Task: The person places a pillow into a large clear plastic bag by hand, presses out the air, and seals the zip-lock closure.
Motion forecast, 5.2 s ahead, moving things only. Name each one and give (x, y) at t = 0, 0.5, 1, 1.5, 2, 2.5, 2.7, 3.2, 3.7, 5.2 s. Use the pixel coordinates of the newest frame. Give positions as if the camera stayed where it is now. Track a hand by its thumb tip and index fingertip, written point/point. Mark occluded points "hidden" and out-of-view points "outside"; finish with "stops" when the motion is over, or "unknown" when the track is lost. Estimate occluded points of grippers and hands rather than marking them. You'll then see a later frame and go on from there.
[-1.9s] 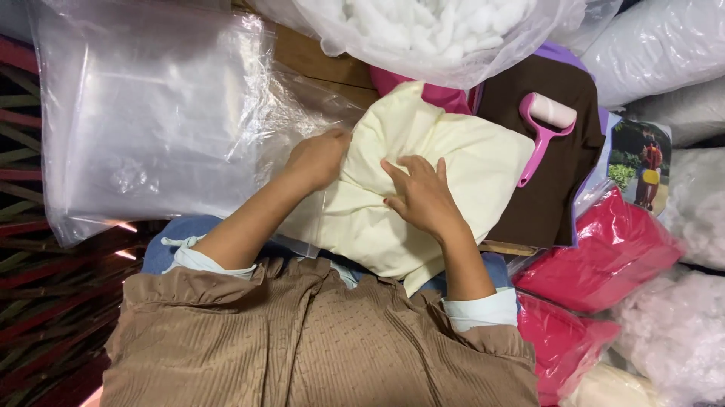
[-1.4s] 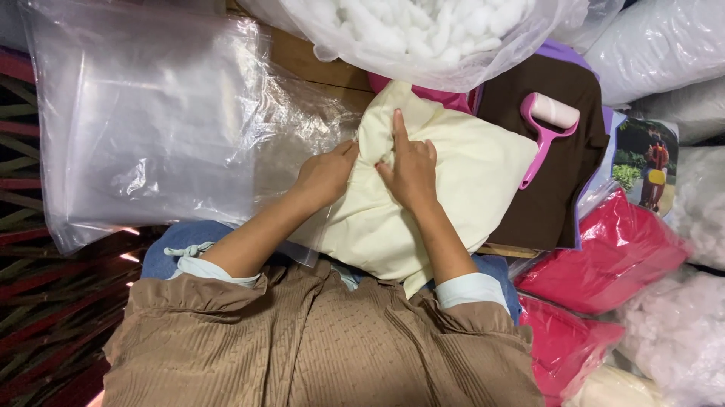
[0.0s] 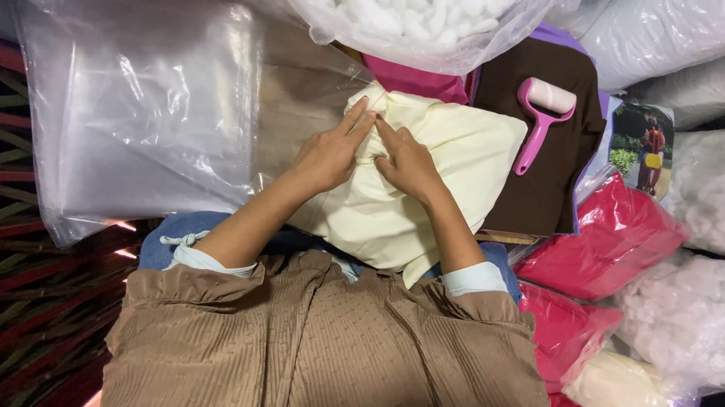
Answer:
cream pillow: (413, 181) (408, 169) (406, 169) (391, 178) (387, 185) (380, 197) (375, 192) (384, 170) (379, 154) (356, 185)
clear plastic zip-lock bag: (300, 130) (298, 137) (292, 128) (287, 123) (279, 142) (279, 147) (283, 142) (284, 137) (295, 126) (291, 146)
left hand: (346, 156)/(372, 119) (327, 163)/(328, 161) (330, 163)/(346, 147) (334, 158)/(344, 144) (325, 112)/(328, 102) (340, 107)/(335, 113) (358, 133)/(353, 132) (318, 184)/(328, 171) (334, 187)/(340, 185) (388, 157)/(385, 159)
right hand: (379, 160)/(376, 116) (358, 224)/(335, 203) (355, 221)/(343, 190) (380, 129)/(418, 77) (374, 146)/(374, 128) (341, 143)/(353, 148) (367, 117)/(376, 123) (335, 245)/(334, 208) (371, 173)/(363, 161) (373, 159)/(372, 159)

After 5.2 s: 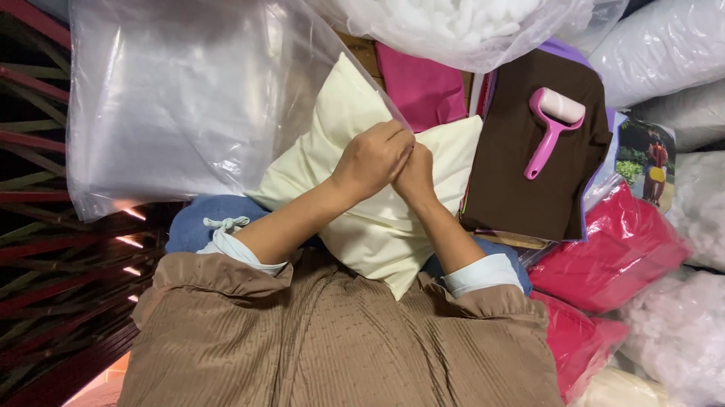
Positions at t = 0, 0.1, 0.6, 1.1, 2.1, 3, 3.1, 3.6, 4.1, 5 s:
cream pillow: (374, 175) (373, 177) (385, 160) (387, 138) (368, 166) (375, 148) (375, 146) (371, 125) (369, 143) (339, 147)
clear plastic zip-lock bag: (317, 130) (319, 133) (325, 116) (323, 106) (313, 132) (328, 113) (328, 110) (322, 99) (326, 108) (306, 125)
left hand: (409, 146)/(406, 147) (403, 149)/(401, 143) (362, 182)/(345, 175) (379, 156)/(360, 167) (369, 119)/(367, 119) (347, 189)/(331, 187) (340, 189)/(329, 191) (352, 166)/(339, 177) (360, 166)/(346, 167) (394, 132)/(395, 136)
right hand: (390, 153)/(389, 153) (404, 140)/(402, 135) (353, 248)/(354, 200) (411, 157)/(402, 152) (415, 143)/(417, 152) (365, 235)/(352, 202) (372, 215)/(353, 195) (383, 176)/(377, 158) (433, 138)/(430, 128) (402, 138)/(409, 151)

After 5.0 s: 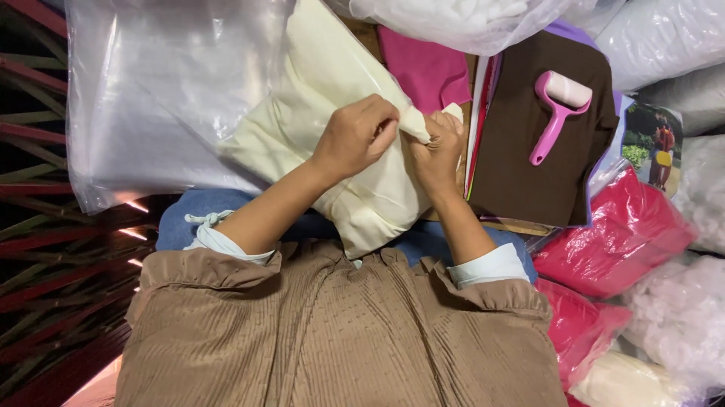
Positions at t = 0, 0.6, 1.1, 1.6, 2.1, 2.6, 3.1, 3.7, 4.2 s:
cream pillow: (340, 136) (359, 123) (358, 109) (352, 121) (329, 120) (311, 120) (341, 126) stops
clear plastic zip-lock bag: (306, 113) (322, 96) (321, 86) (323, 96) (302, 98) (291, 96) (310, 106) (310, 125) (318, 117)
left hand: (396, 119)/(396, 123) (353, 172)/(339, 170) (357, 152)/(345, 166) (366, 161)/(356, 164) (396, 132)/(385, 99) (403, 126)/(406, 126) (353, 162)/(349, 157) (355, 185)/(349, 198) (360, 201)/(349, 205)
right hand: (404, 125)/(411, 139) (346, 230)/(364, 204) (406, 157)/(399, 142) (448, 112)/(460, 96) (426, 134)/(437, 136) (400, 129)/(411, 142) (396, 190)/(397, 178) (382, 196)/(375, 184) (426, 144)/(454, 143)

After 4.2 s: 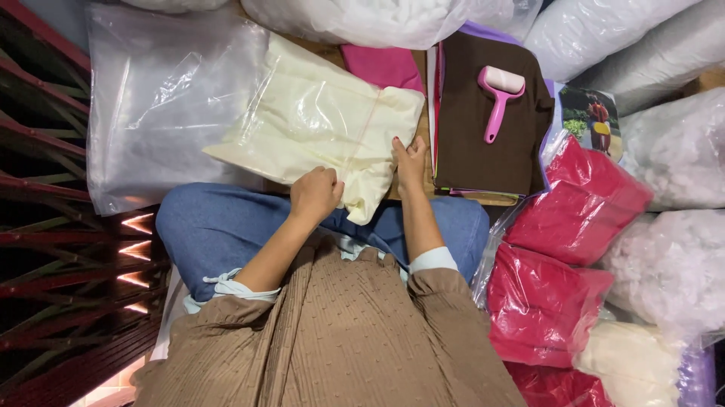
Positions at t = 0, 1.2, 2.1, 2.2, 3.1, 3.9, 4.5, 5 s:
cream pillow: (323, 124) (342, 137) (330, 124) (325, 117) (309, 124) (313, 120) (319, 117) (315, 112)
clear plastic zip-lock bag: (297, 113) (329, 130) (308, 111) (301, 106) (287, 113) (299, 110) (306, 110) (302, 105)
left hand: (341, 182)/(331, 188) (391, 122)/(392, 123) (347, 170)/(342, 173) (346, 173)/(341, 174) (349, 186)/(344, 187) (375, 99)/(371, 96) (375, 142)/(365, 129) (367, 144)/(360, 130)
right hand: (392, 133)/(419, 134) (394, 123)/(399, 112) (350, 198)/(368, 174) (358, 194)/(371, 171) (382, 138)/(378, 139) (382, 128)/(390, 112) (394, 122)/(430, 94) (401, 128)/(415, 104)

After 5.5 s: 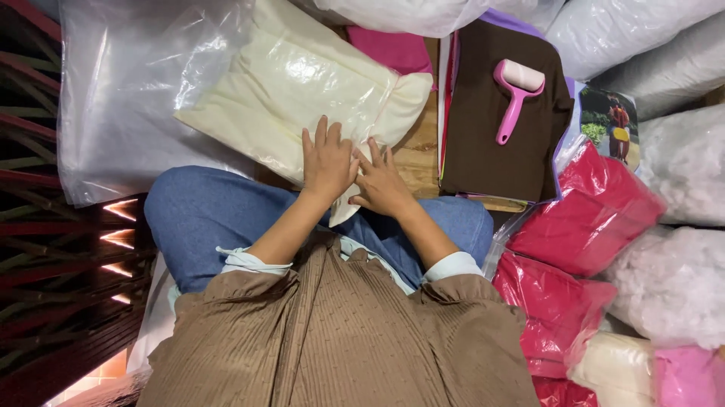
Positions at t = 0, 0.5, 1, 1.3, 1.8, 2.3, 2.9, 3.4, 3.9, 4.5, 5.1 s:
cream pillow: (308, 99) (301, 99) (287, 94) (285, 98) (281, 95) (279, 97) (285, 93) (287, 93) (286, 96) (281, 89) (269, 88)
clear plastic zip-lock bag: (294, 90) (287, 90) (275, 87) (273, 90) (269, 87) (269, 90) (275, 85) (278, 87) (277, 88) (276, 84) (264, 83)
left hand: (356, 161)/(346, 148) (343, 156)/(340, 152) (359, 139)/(365, 100) (355, 118)/(358, 100) (348, 130)/(356, 109) (309, 174)/(307, 167) (313, 160)/(310, 157) (332, 175)/(332, 167) (368, 130)/(366, 105) (379, 103)/(377, 100) (370, 112)/(369, 107)
right hand: (352, 202)/(344, 170) (348, 178)/(343, 164) (364, 152)/(365, 128) (347, 165)/(350, 133) (348, 159)/(353, 135) (314, 205)/(314, 197) (329, 188)/(331, 188) (337, 191)/(338, 187) (374, 151)/(371, 122) (352, 167)/(358, 130) (329, 159)/(335, 122)

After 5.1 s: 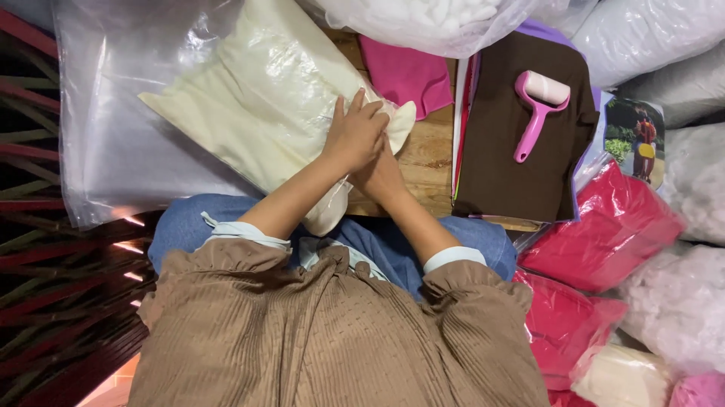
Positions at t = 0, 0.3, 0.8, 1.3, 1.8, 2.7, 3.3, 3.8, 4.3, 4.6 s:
cream pillow: (278, 107) (282, 111) (284, 114) (309, 132) (330, 148) (321, 127) (314, 124) (304, 113) (302, 119) (304, 120)
clear plastic zip-lock bag: (272, 102) (274, 106) (277, 110) (295, 131) (324, 146) (318, 125) (310, 120) (301, 110) (299, 116) (301, 116)
left hand: (383, 133)/(382, 127) (354, 147)/(348, 141) (284, 178)/(304, 155) (231, 101)/(234, 103) (289, 76)/(282, 49) (380, 200)/(366, 179) (369, 203)/(372, 183) (358, 197)/(355, 189) (382, 179)/(388, 155) (379, 144)/(380, 138)
right hand: (339, 179)/(346, 140) (364, 211)/(352, 177) (328, 193)/(314, 184) (384, 156)/(392, 127) (442, 134)/(471, 116) (386, 224)/(378, 200) (350, 198)/(335, 181) (348, 183)/(345, 155) (372, 185)/(365, 153) (382, 156)/(379, 126)

